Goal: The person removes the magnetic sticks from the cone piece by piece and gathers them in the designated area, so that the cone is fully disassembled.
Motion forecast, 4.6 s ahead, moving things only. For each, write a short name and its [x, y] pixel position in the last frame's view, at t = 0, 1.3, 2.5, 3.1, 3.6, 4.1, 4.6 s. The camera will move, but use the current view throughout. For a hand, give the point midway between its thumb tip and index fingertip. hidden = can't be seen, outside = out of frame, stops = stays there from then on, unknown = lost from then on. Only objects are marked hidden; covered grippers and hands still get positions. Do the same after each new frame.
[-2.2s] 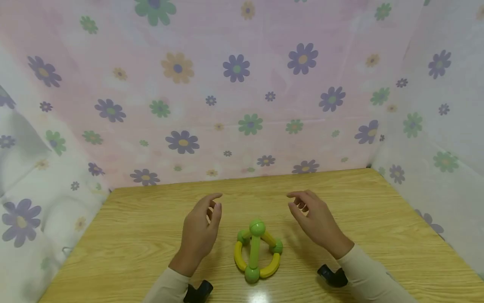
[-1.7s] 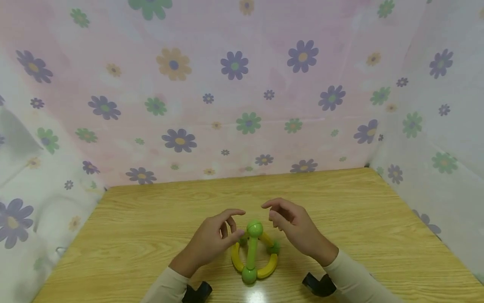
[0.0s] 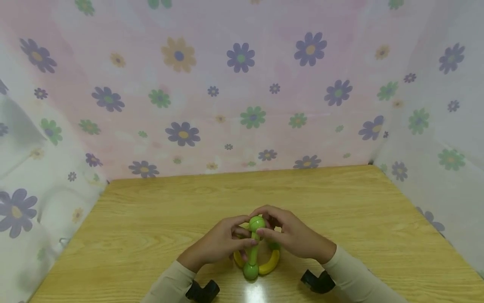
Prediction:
green magnetic ball: [257, 224] [268, 206] [281, 210] stops
light green straight stick: [254, 248] [254, 248] [256, 247] [258, 237] stops
yellow straight stick: [269, 234] [269, 234] [269, 234] [270, 230] [296, 229] [298, 234] [299, 236]
light green straight stick: hidden [250, 228] [251, 227] [250, 224] [233, 219] [224, 227] [226, 231]
left hand: [264, 231] [264, 234] [263, 229] [261, 227] [243, 221] [229, 230] [230, 232]
right hand: [259, 226] [269, 207] [285, 211] [273, 240] [292, 237] [300, 239] [299, 238]

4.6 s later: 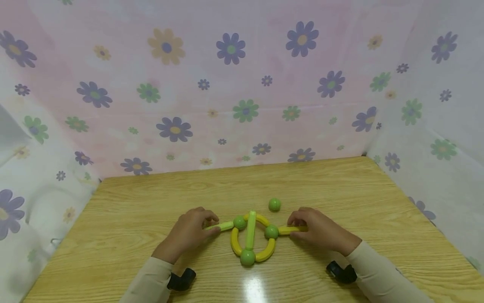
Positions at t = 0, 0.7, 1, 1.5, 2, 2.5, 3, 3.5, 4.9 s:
light green straight stick: [250, 231] [250, 231] [250, 231] [252, 237] [254, 238] [272, 204] [313, 193] [318, 201] [318, 206]
left hand: [224, 228] [253, 252] [253, 258] [255, 266] [253, 266] [254, 263] [255, 264] [255, 263] [278, 232]
right hand: [293, 232] [261, 218] [255, 222] [255, 230] [255, 232] [279, 197] [314, 183] [319, 199] [290, 239]

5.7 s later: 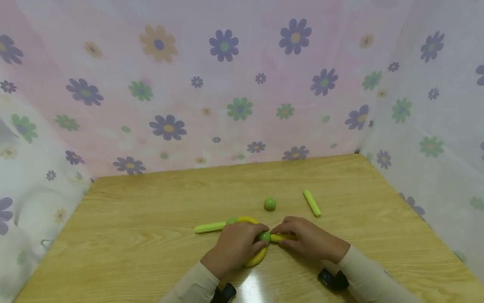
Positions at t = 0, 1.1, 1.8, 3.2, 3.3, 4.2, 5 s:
green magnetic ball: [240, 261] [240, 261] [240, 261] [240, 261] [240, 261] [240, 261] [228, 266]
green magnetic ball: [265, 238] [266, 239] [265, 241] [265, 239] [264, 239] [264, 239] [262, 252]
yellow straight stick: [284, 239] [287, 239] [302, 198] [320, 199] stops
yellow curved stick: [258, 258] [258, 258] [258, 258] [258, 258] [258, 258] [258, 258] [249, 270]
yellow curved stick: [249, 220] [249, 220] [249, 220] [249, 220] [249, 220] [249, 220] [253, 230]
left hand: [274, 240] [276, 241] [275, 242] [275, 241] [275, 241] [234, 237] [228, 251]
right hand: [278, 242] [280, 240] [302, 198] [320, 193] [320, 192] [282, 204] [255, 234]

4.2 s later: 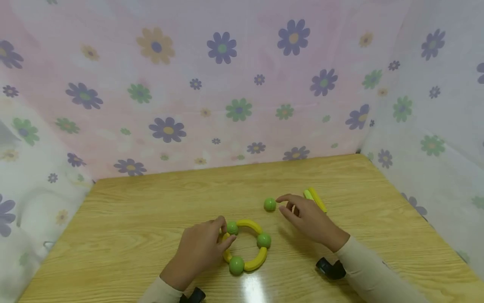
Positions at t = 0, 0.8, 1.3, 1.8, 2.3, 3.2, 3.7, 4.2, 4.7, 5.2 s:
green magnetic ball: [237, 265] [228, 268] hidden hidden hidden [211, 225] [215, 226] stops
green magnetic ball: [232, 228] [235, 230] [235, 239] [234, 255] [234, 254] [233, 250] [239, 251] stops
green magnetic ball: [264, 241] [262, 253] [230, 279] [201, 279] [202, 282] hidden hidden hidden hidden hidden
light green straight stick: hidden [214, 227] [227, 219] [244, 232] [243, 236] [252, 252] [258, 251] [269, 238] [309, 191] [327, 197]
yellow curved stick: [225, 247] [225, 245] [220, 236] [226, 240] [229, 242] [226, 230] [230, 230] stops
yellow curved stick: [257, 261] [249, 272] [207, 275] hidden hidden hidden hidden [206, 231] stops
yellow curved stick: [250, 225] [253, 233] [243, 260] [223, 278] [223, 278] hidden hidden hidden hidden hidden
left hand: [234, 239] [228, 252] [223, 241] [230, 238] [242, 251] [243, 252] [247, 253] stops
right hand: [282, 205] [255, 236] [249, 255] [247, 267] [249, 248] [256, 258] [259, 255] [267, 238] [312, 191] [329, 192]

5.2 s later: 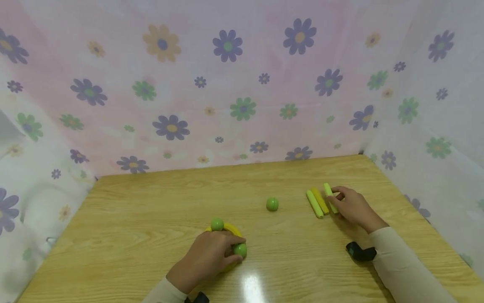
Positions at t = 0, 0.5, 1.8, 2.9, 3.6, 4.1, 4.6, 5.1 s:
green magnetic ball: [217, 225] [217, 225] [219, 225] [236, 237] [251, 234] [255, 241] [258, 239] [262, 233]
green magnetic ball: [240, 250] [240, 249] [239, 253] [229, 278] [228, 265] [227, 268] hidden hidden
green magnetic ball: hidden hidden [202, 259] [205, 255] hidden hidden [204, 230] [204, 230]
yellow curved stick: [233, 230] [233, 230] [235, 234] [243, 259] [246, 257] [247, 262] stops
yellow curved stick: [208, 230] [208, 230] [206, 235] [218, 236] [211, 228] [216, 227] [219, 219] [219, 219]
yellow curved stick: hidden hidden [221, 267] [207, 275] [207, 266] [208, 267] hidden hidden
left hand: [249, 253] [248, 253] [211, 240] [223, 239] [215, 232] [230, 232] [250, 267] [249, 267]
right hand: [332, 193] [331, 195] [237, 225] [235, 239] [250, 236] [256, 244] [259, 244] [264, 234]

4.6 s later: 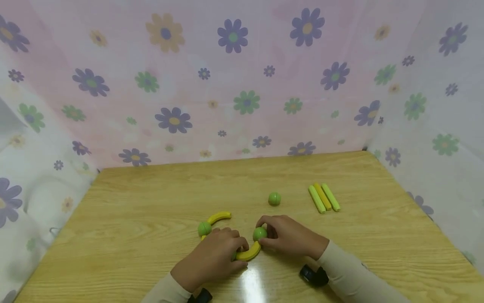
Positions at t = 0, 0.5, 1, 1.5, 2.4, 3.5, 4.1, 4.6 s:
green magnetic ball: [260, 234] [265, 229] [293, 210] [309, 199] [293, 200] [291, 204] stops
left hand: [252, 262] [251, 262] [249, 260] [249, 261] [249, 261] [233, 236] [230, 252] [235, 251]
right hand: [261, 239] [266, 230] [294, 213] [312, 200] [298, 201] [283, 202] [246, 252] [249, 256]

